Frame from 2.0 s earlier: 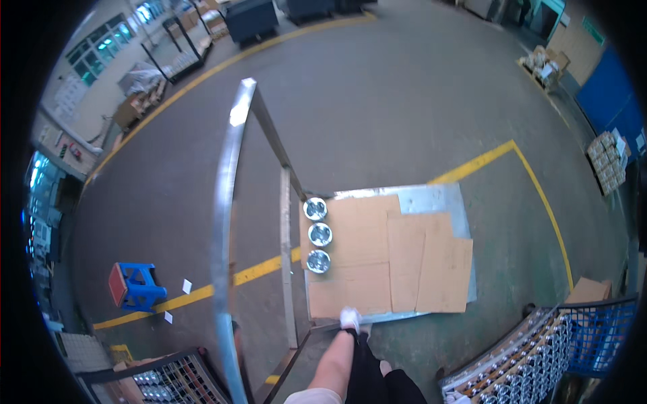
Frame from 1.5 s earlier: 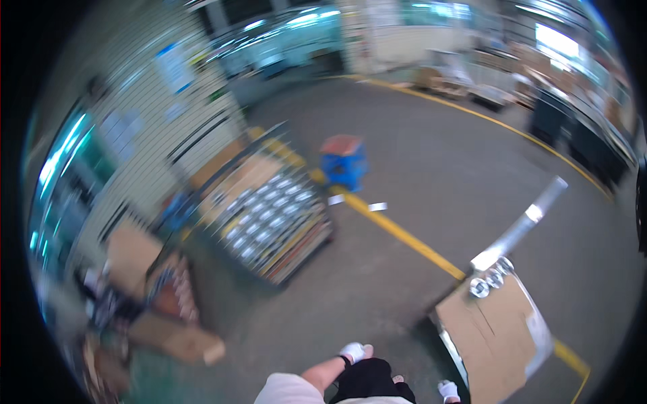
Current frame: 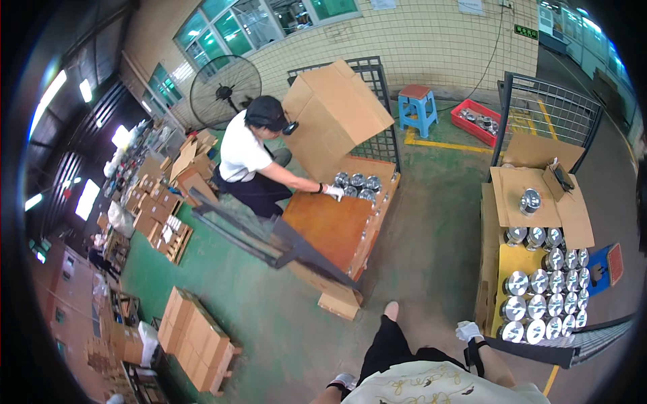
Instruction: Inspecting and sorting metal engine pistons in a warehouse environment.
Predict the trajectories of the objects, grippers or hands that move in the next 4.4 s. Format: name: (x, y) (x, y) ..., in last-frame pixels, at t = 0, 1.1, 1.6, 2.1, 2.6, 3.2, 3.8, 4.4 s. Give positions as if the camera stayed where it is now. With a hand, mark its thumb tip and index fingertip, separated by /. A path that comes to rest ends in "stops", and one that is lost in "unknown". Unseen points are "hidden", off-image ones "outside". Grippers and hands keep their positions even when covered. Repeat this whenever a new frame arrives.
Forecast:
silver metal piston: (517, 283) (517, 283) (514, 287) (523, 267) (535, 240) (559, 193) (554, 197) (550, 192)
left hand: (357, 376)/(353, 377) (419, 255)/(415, 258) (429, 215)/(430, 217) (471, 225)/(472, 228) (533, 262)/(533, 266) (570, 259)/(567, 261) (538, 189)/(549, 212) (533, 179)/(543, 197)
right hand: (460, 325)/(460, 331) (496, 309)/(492, 310) (497, 296)/(491, 295) (508, 286)/(511, 285) (513, 255)/(522, 250) (524, 221)/(519, 218) (544, 221)/(533, 213) (541, 220)/(534, 218)

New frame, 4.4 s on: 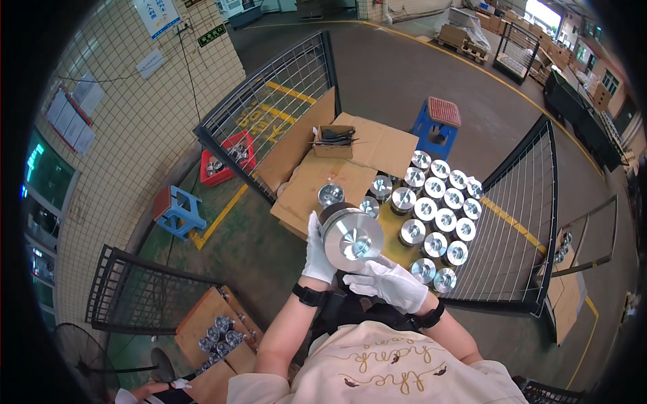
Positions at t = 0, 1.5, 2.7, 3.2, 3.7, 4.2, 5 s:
silver metal piston: (351, 237) (327, 257) (322, 163) (341, 175) (349, 175) stops
silver metal piston: (356, 228) (356, 228) (356, 228) (347, 244) (374, 262) (318, 266) (310, 297)
left hand: (314, 215)/(341, 212) (311, 253)/(309, 225) (330, 176)/(329, 171) (339, 189)/(345, 184) (344, 196)/(354, 187) (354, 263)/(346, 276) (347, 262)/(351, 290)
right hand: (371, 263)/(359, 255) (343, 272)/(360, 231) (360, 252)/(359, 254) (342, 244)/(351, 258) (374, 263)/(380, 269) (323, 281)/(340, 265) (290, 304)/(311, 291)

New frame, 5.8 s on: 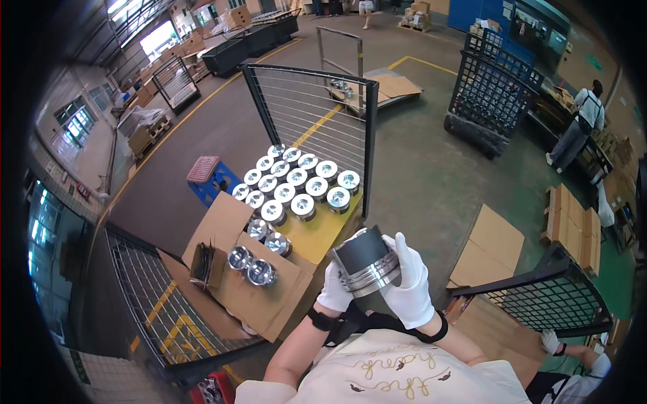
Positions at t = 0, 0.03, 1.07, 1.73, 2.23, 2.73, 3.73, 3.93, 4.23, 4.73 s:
silver metal piston: (365, 262) (364, 263) (328, 253) (236, 232) (233, 237) (229, 243) (225, 238) stops
silver metal piston: (278, 244) (278, 244) (278, 244) (278, 244) (278, 244) (286, 251) (341, 252) (369, 264) (396, 262) (419, 247)
left hand: (343, 251)/(363, 240) (341, 250)/(364, 240) (347, 270)/(341, 254) (247, 236)/(240, 229) (244, 242)/(241, 239) (241, 250)/(238, 246) (334, 235)/(341, 246) (357, 245)/(371, 253) (381, 245)/(396, 249) (391, 218)/(405, 226)
right hand: (386, 270)/(401, 232) (385, 272)/(399, 235) (357, 234)/(341, 234) (312, 237)/(311, 242) (308, 251)/(310, 256) (289, 260)/(296, 260) (352, 256)/(344, 238) (373, 263)/(365, 239) (414, 275)/(430, 256) (416, 269)/(402, 252)

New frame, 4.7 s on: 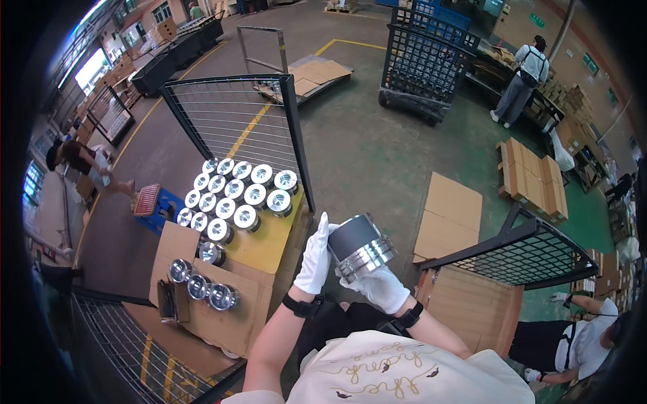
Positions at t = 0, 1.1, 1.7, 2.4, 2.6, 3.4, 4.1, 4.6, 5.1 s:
silver metal piston: (360, 247) (333, 261) (263, 317) (230, 330) (226, 334) (221, 325) stops
silver metal piston: (210, 252) (210, 252) (210, 252) (210, 252) (213, 262) (257, 252) (336, 288) (335, 266) (351, 254)
left hand: (324, 221)/(344, 224) (346, 282)/(298, 248) (277, 315)/(270, 312) (247, 332)/(240, 327) (245, 338)/(236, 333) (249, 296)/(243, 291) (319, 262)/(334, 266) (309, 231)/(326, 231) (311, 248)/(316, 232)
right hand: (364, 269)/(347, 252) (360, 242)/(335, 241) (292, 275)/(293, 274) (231, 258)/(244, 251) (222, 268)/(232, 262) (273, 258)/(275, 255) (347, 281)/(340, 255) (355, 284)/(340, 275) (361, 270)/(355, 241)

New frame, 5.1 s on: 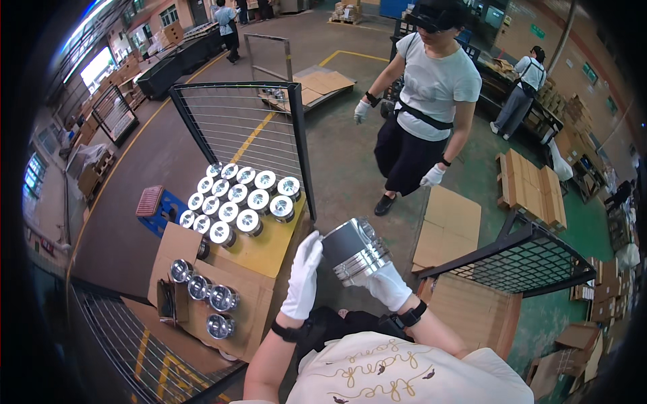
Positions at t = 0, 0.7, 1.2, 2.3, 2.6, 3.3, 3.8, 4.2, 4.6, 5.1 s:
silver metal piston: (355, 251) (315, 261) (386, 284) (374, 296) (361, 289) (235, 314) (164, 297) (181, 306) (188, 319) (188, 319)
silver metal piston: (221, 233) (221, 233) (221, 233) (221, 233) (221, 233) (221, 233) (221, 233) (221, 233) (221, 233) (254, 215)
left hand: (316, 246)/(320, 233) (299, 263)/(319, 252) (366, 306)/(329, 259) (359, 314)/(325, 267) (352, 321)/(319, 267) (253, 322)/(252, 316) (181, 322)/(182, 318) (200, 327)/(199, 324) (196, 331)/(190, 331) (237, 305)/(237, 301)
right hand: (363, 270)/(357, 243) (332, 295)/(354, 243) (379, 253)/(353, 244) (373, 264)/(348, 258) (372, 259)/(344, 255) (297, 281)/(295, 281) (274, 258)/(273, 261) (256, 245)/(262, 246) (236, 245)/(250, 246) (245, 250)/(241, 246)

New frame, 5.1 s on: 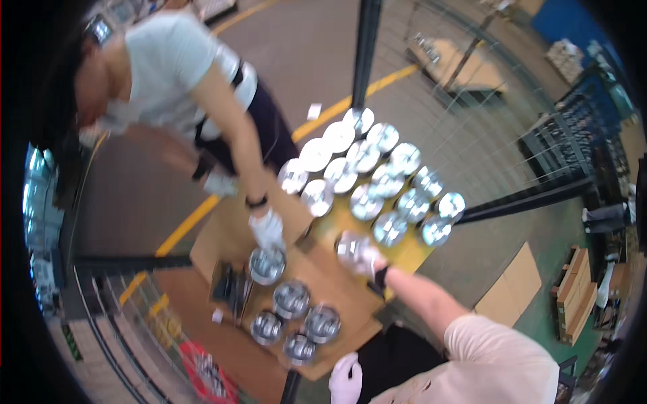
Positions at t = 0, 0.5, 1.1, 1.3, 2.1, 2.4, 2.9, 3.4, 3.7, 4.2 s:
silver metal piston: (354, 249) (424, 364) (482, 391) (486, 374) (514, 378) (522, 377) (504, 398) (519, 394) (509, 402) (397, 401)
left hand: (342, 381)/(337, 374) (388, 352)/(385, 345) (437, 355)/(450, 348) (461, 353)/(470, 345) (490, 349)/(489, 338) (489, 372)/(489, 354) (459, 370)/(471, 354) (495, 386)/(492, 369) (482, 391)/(490, 388) (399, 383)/(388, 380)
right hand: (318, 279)/(311, 271) (419, 352)/(408, 353) (481, 381)/(485, 360) (496, 373)/(499, 351) (491, 379)/(474, 368) (501, 366)/(495, 346) (490, 388)/(523, 373) (515, 361)/(495, 362) (501, 353)/(480, 355) (399, 357)/(383, 365)

